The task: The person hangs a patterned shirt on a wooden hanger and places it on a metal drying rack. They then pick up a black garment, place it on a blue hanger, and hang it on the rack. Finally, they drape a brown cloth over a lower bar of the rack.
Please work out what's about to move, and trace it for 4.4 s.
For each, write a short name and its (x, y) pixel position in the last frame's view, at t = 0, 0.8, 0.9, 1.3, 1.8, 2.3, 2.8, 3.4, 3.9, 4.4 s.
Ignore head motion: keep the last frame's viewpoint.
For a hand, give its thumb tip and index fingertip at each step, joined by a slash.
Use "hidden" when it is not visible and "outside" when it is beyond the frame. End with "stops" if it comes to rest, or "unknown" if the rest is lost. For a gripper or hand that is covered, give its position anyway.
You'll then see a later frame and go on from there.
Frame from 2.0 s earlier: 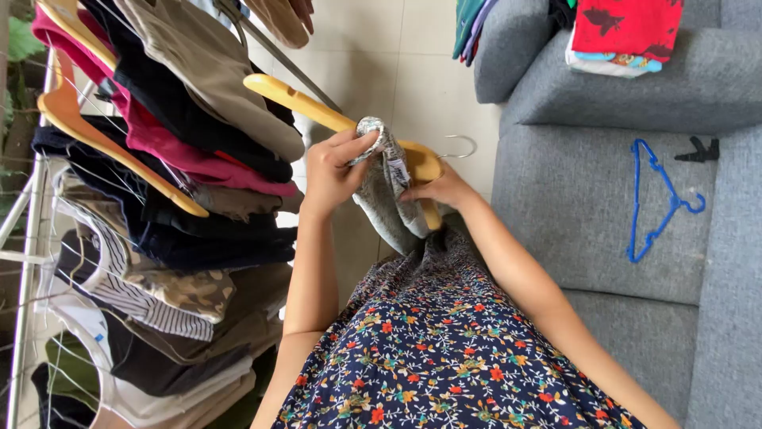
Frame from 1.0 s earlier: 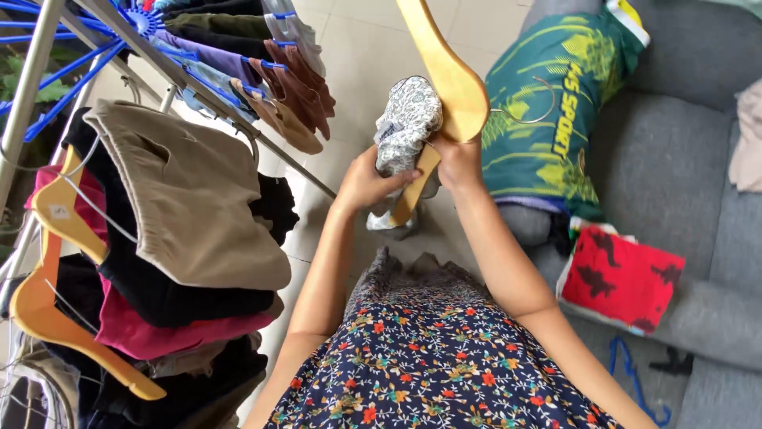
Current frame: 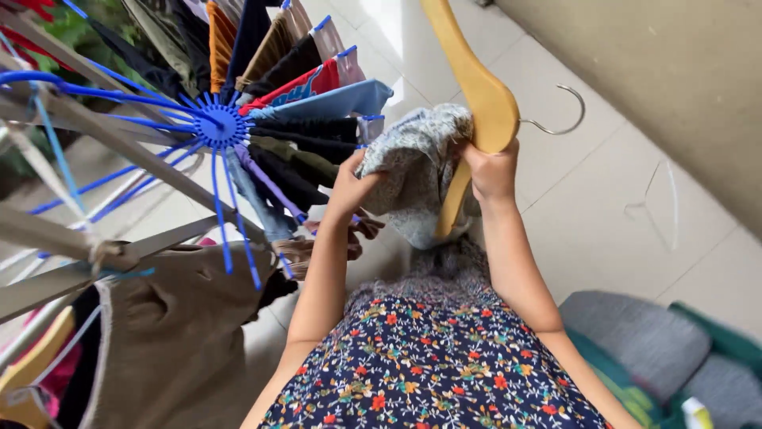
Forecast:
grey patterned shirt: (417, 167) outside outside outside outside outside outside outside outside outside
wooden hanger: (492, 113) outside outside outside outside outside outside outside outside outside
left hand: (387, 171)/(381, 155) outside outside outside outside outside outside outside outside outside
right hand: (458, 142)/(471, 117) outside outside outside outside outside outside outside outside outside

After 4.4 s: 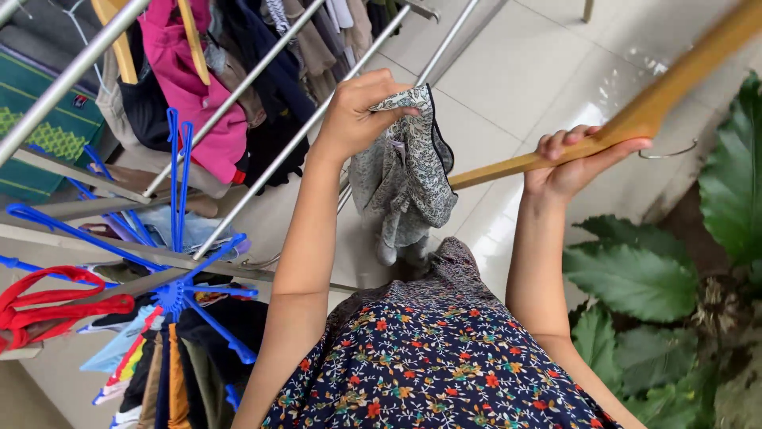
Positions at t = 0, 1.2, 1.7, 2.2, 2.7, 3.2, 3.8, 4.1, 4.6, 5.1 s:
grey patterned shirt: (407, 167) (450, 180) (453, 184) (457, 177) (446, 195) (444, 189) (441, 189) (448, 182) (452, 188) (472, 176)
wooden hanger: (635, 123) (546, 80) (545, 86) (553, 62) (545, 73) (537, 74) (500, 150) (497, 158) (496, 138) (472, 123)
left hand: (411, 105)/(419, 102) (443, 153)/(436, 140) (439, 143)/(431, 158) (450, 157)/(447, 159) (424, 166)/(426, 166) (422, 160)/(415, 149) (371, 182)/(362, 173) (406, 167)/(404, 154) (420, 191)/(399, 171) (424, 187)/(405, 191)
right hand: (639, 155)/(587, 133) (536, 86)/(540, 78) (535, 89)/(531, 86) (553, 70)/(532, 77) (546, 85)/(523, 89) (540, 83)/(511, 90) (494, 168)/(493, 154) (490, 175)/(487, 163) (491, 157)/(500, 147) (517, 131)/(503, 78)

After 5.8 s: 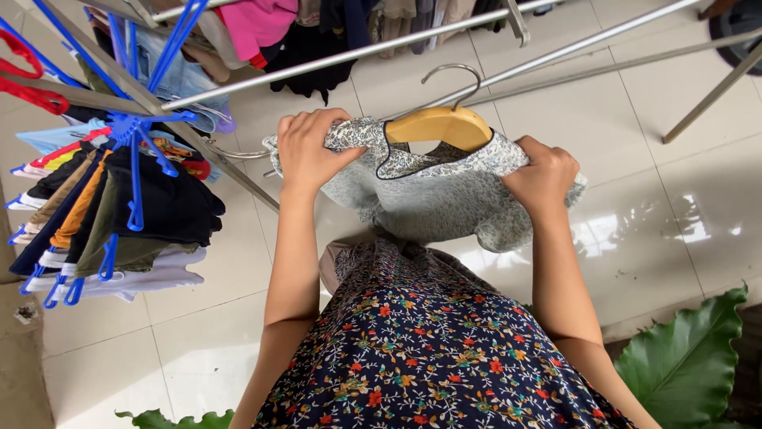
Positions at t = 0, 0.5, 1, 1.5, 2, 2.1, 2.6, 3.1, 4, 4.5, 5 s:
grey patterned shirt: (431, 197) (425, 190) (407, 177) (393, 161) (398, 166) (394, 143) (400, 73) (420, 27) (408, 67) (411, 61) (407, 73)
wooden hanger: (446, 125) (396, 125) (315, 106) (149, 48) (257, 158) (303, 176) hidden hidden hidden hidden hidden
left hand: (363, 151)/(347, 119) (313, 167)/(291, 143) (253, 154)/(243, 117) (196, 108)/(178, 70) (228, 150)/(213, 116) (236, 156)/(224, 123) (185, 12)/outside outside (349, 64)/(302, 1) (419, 162)/(383, 104) (400, 207)/(381, 164)
right hand: (507, 158)/(516, 160) (486, 158)/(489, 142) (442, 140)/(457, 108) (491, 112)/(473, 62) (483, 146)/(487, 118) (504, 152)/(506, 118) (523, 26)/outside outside (522, 86)/(593, 41) (517, 171)/(538, 171) (442, 205)/(478, 176)

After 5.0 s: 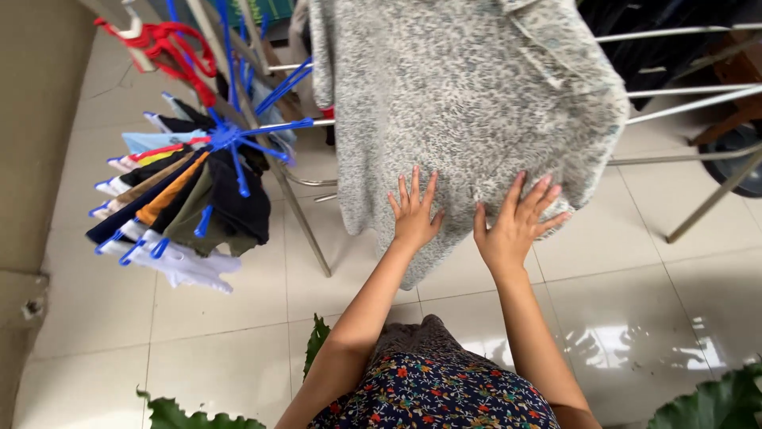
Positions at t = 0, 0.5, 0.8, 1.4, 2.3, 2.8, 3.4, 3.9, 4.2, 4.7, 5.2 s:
left hand: (443, 213)/(435, 173) (283, 229)/(252, 194) (133, 274)/(70, 254) outside outside (8, 118)/outside (103, 42)/(101, 17) outside outside outside outside
right hand: (484, 205)/(520, 173) (305, 229)/(307, 184) (159, 259)/(134, 214) (22, 240)/outside outside (43, 113)/(59, 86) (117, 36)/(139, 19) (164, 4)/outside outside outside outside

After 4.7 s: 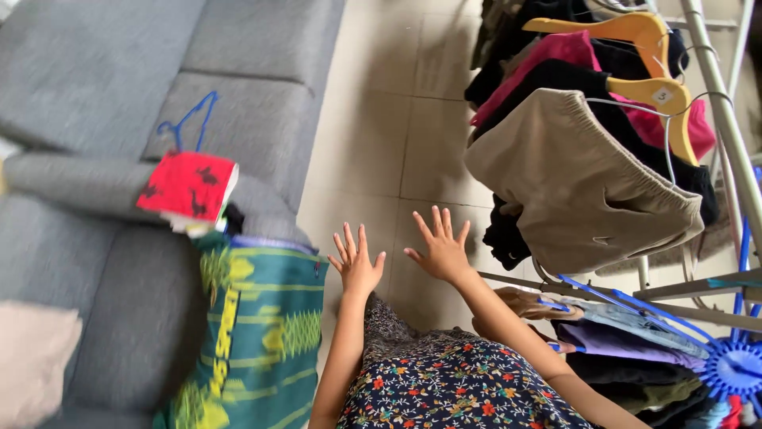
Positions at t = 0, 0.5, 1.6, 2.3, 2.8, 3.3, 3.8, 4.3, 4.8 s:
left hand: (383, 256)/(361, 226) (342, 134)/(330, 100) outside outside outside outside outside outside outside
right hand: (404, 252)/(414, 213) (389, 130)/(412, 103) outside outside outside outside outside outside outside

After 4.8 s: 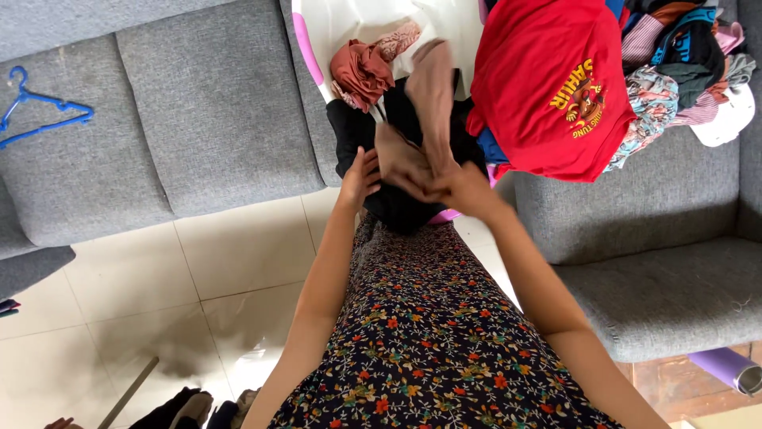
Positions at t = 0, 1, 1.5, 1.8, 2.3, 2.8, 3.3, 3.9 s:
brown cloth: (423, 137) (434, 167) (409, 150) (411, 104) (381, 125) (381, 125) (381, 125) hidden
black garment: (381, 131) (381, 147) (441, 139) (448, 159) (444, 150) (347, 240) (314, 276) (192, 273)
left hand: (360, 146)/(376, 150) (402, 185)/(396, 177) (415, 197)/(408, 164) (406, 135)/(368, 73) (419, 202)/(388, 166) (336, 296)/(307, 276) (287, 329)/(258, 311) (186, 330)/(156, 326)
right hand: (433, 200)/(426, 194) (483, 185)/(500, 187) (450, 171)/(458, 166) (498, 157)/(503, 159) (469, 165)/(496, 145) (351, 239)/(335, 195) (324, 255)/(317, 240) (102, 314)/(69, 330)

